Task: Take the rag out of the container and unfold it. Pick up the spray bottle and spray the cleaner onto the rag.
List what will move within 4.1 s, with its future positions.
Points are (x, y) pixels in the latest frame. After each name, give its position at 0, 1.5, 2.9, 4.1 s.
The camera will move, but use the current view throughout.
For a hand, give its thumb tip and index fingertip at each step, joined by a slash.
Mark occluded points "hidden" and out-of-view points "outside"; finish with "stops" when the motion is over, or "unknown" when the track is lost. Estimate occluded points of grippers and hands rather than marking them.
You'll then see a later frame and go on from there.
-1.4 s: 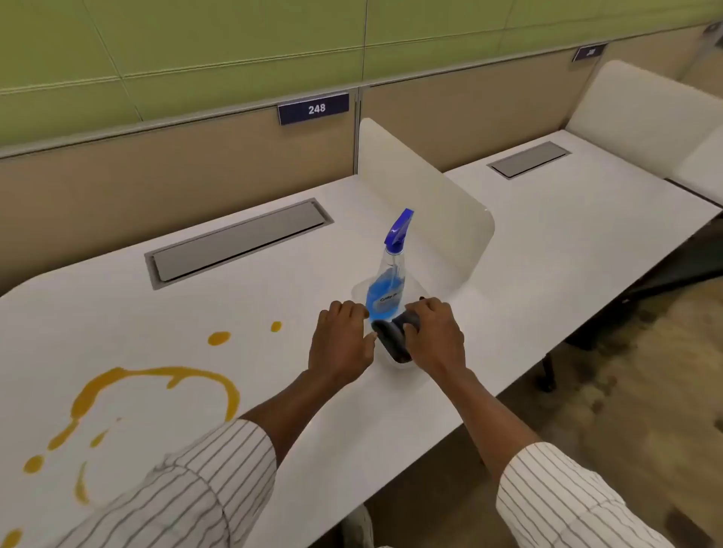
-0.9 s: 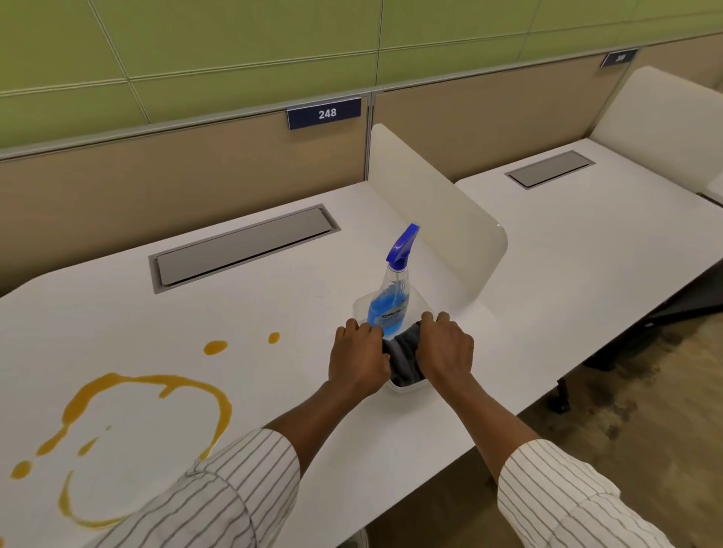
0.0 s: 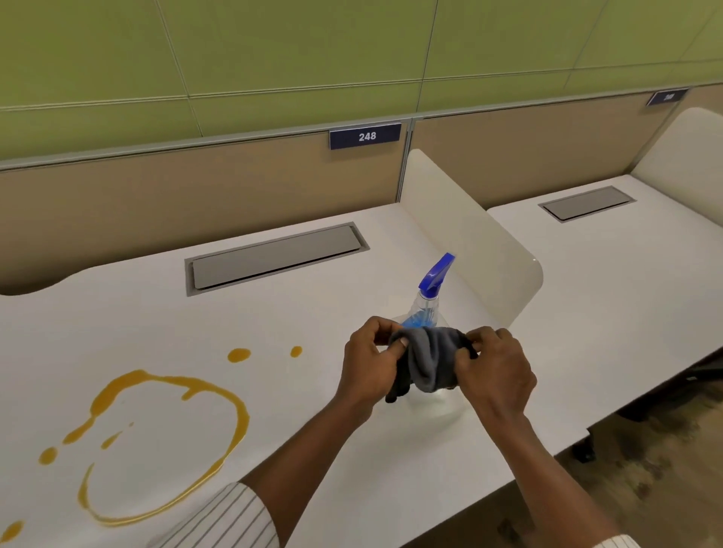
gray and green rag: (429, 357) (186, 437) (221, 437) (106, 435)
blue spray bottle: (426, 303) (426, 303) (426, 303) (325, 343)
left hand: (403, 333)/(401, 332) (96, 304)/(205, 314) (89, 344)/(170, 390) outside/(22, 398)
right hand: (469, 347)/(471, 339) (181, 344)/(186, 324) (405, 306)/(457, 288) (296, 286)/(304, 280)

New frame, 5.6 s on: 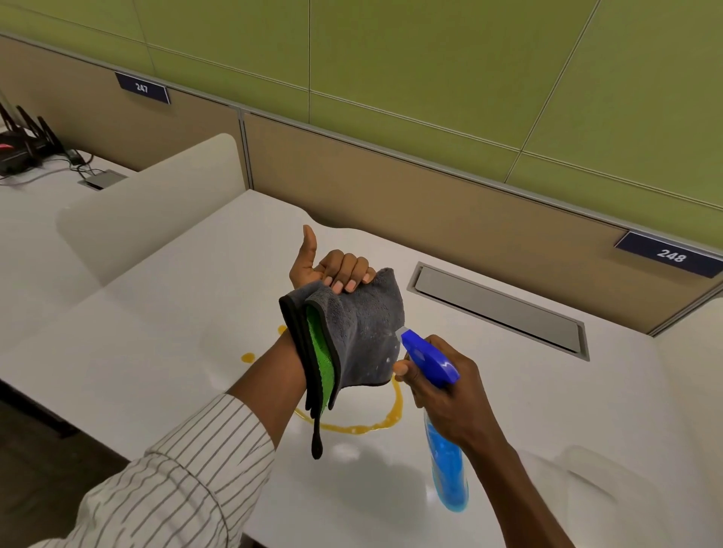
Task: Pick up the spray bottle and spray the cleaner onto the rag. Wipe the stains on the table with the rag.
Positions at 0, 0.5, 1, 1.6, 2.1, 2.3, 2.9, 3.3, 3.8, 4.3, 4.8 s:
gray and green rag: (348, 337) (375, 369) (408, 403) (412, 417) (411, 411) (413, 412) (416, 416) (408, 425) (378, 450) (370, 435) (354, 431)
blue spray bottle: (441, 427) (490, 423) (665, 476) (668, 444) (633, 392) (615, 392) (588, 399) (589, 413) stops
left hand: (318, 232)/(336, 283) (366, 255)/(373, 315) (413, 290)/(404, 349) (428, 306)/(409, 361) (423, 306)/(405, 359) (421, 307)/(403, 361) (422, 308)/(404, 367) (411, 313)/(398, 370) (383, 324)/(378, 382) (280, 341)/(290, 368) (219, 383)/(204, 374)
right hand: (398, 364)/(408, 360) (500, 365)/(498, 361) outside outside (676, 333)/(688, 352) (641, 342)/(665, 356) (614, 354)/(642, 366) (604, 388)/(673, 403) (419, 420)/(403, 421) (394, 418)/(395, 416) (323, 452)/(331, 443)

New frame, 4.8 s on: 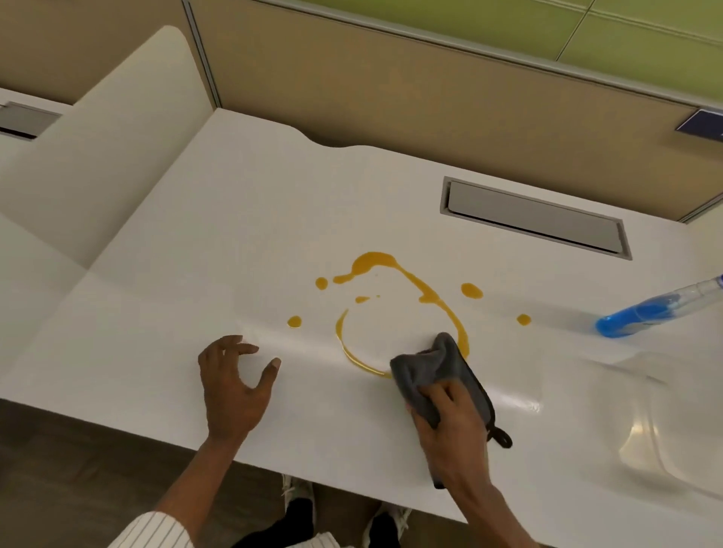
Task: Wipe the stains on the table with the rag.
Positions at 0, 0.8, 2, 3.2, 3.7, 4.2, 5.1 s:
gray and green rag: (443, 384) (386, 355) (353, 295) (359, 272) (362, 280) (374, 309) (398, 365)
left hand: (278, 359)/(256, 351) (270, 364)/(238, 338) stops
right hand: (416, 409)/(422, 400) (346, 384)/(354, 348) (315, 315)/(327, 283) (330, 293)/(334, 262) (327, 297)/(334, 266) (333, 320)/(350, 291) (370, 401)/(371, 357)

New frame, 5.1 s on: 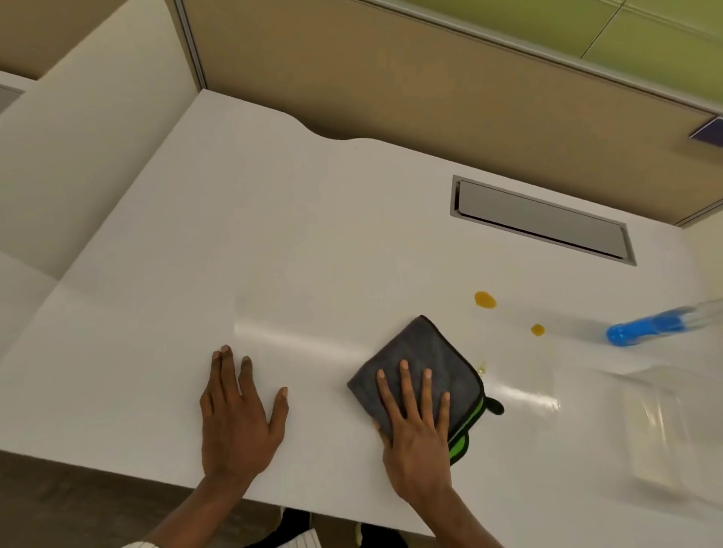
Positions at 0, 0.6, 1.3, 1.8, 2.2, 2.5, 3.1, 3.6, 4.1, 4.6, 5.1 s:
gray and green rag: (418, 384) (451, 381) (506, 403) (537, 349) (559, 350) (514, 319) (502, 296) (487, 334) (470, 361) (477, 328) (503, 321)
left hand: (281, 390)/(242, 362) (281, 390)/(241, 363) (369, 440)/(318, 390) stops
right hand: (389, 423)/(388, 376) (418, 415)/(422, 374) (470, 434)/(476, 395) (493, 362)/(504, 332) (519, 360)/(529, 332) (480, 337)/(483, 308) (466, 309)/(472, 283) (458, 363)/(455, 330) (442, 398)/(441, 361) (445, 359)/(449, 324) (465, 343)/(474, 311)

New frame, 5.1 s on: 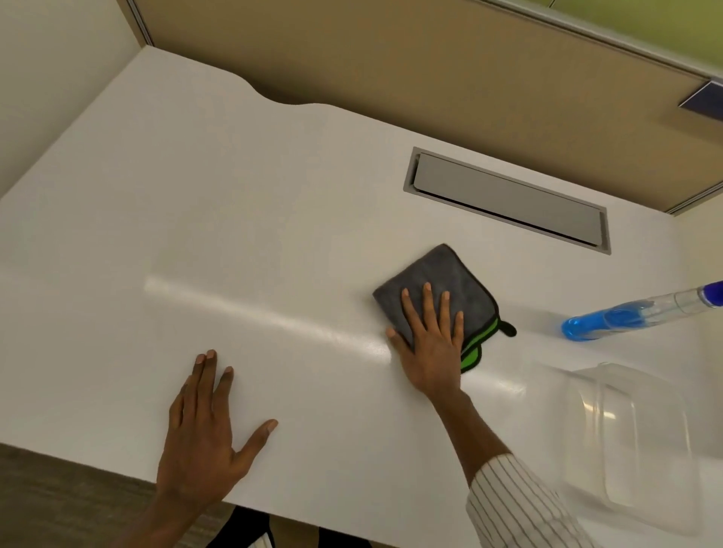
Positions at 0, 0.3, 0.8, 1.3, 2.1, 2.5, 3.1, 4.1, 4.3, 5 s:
gray and green rag: (437, 306) (387, 313) (420, 297) (325, 329) (284, 206) (163, 257) (332, 319) (416, 286) (393, 344) (338, 311)
right hand: (393, 329)/(410, 294) (352, 351)/(361, 310) (387, 329)/(394, 292) (313, 382)/(297, 346) (257, 238)/(255, 207) (159, 313)/(138, 286) (298, 358)/(309, 331) (379, 302)/(390, 272) (350, 371)/(368, 337) (308, 349)/(309, 310)

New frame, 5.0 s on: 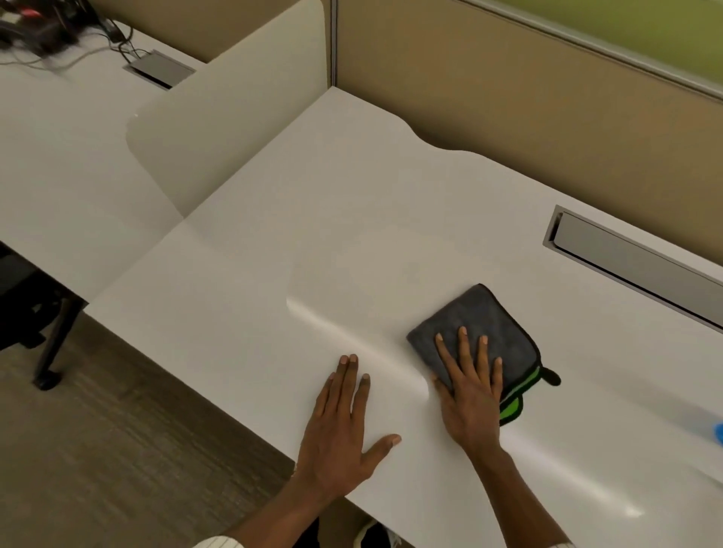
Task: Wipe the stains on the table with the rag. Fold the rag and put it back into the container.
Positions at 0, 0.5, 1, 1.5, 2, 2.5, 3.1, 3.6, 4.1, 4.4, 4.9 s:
gray and green rag: (476, 348) (438, 411) (531, 464) (549, 504) (617, 527) outside outside outside outside outside outside
left hand: (396, 430)/(361, 371) (389, 442)/(365, 375) (488, 412)/(456, 368) (503, 464)/(502, 413) (545, 407)/(570, 419) (623, 466)/(644, 472) outside outside outside outside outside
right hand: (438, 377)/(445, 339) (415, 462)/(402, 417) (613, 453)/(560, 425) (640, 528)/(624, 495) outside outside outside outside outside outside outside

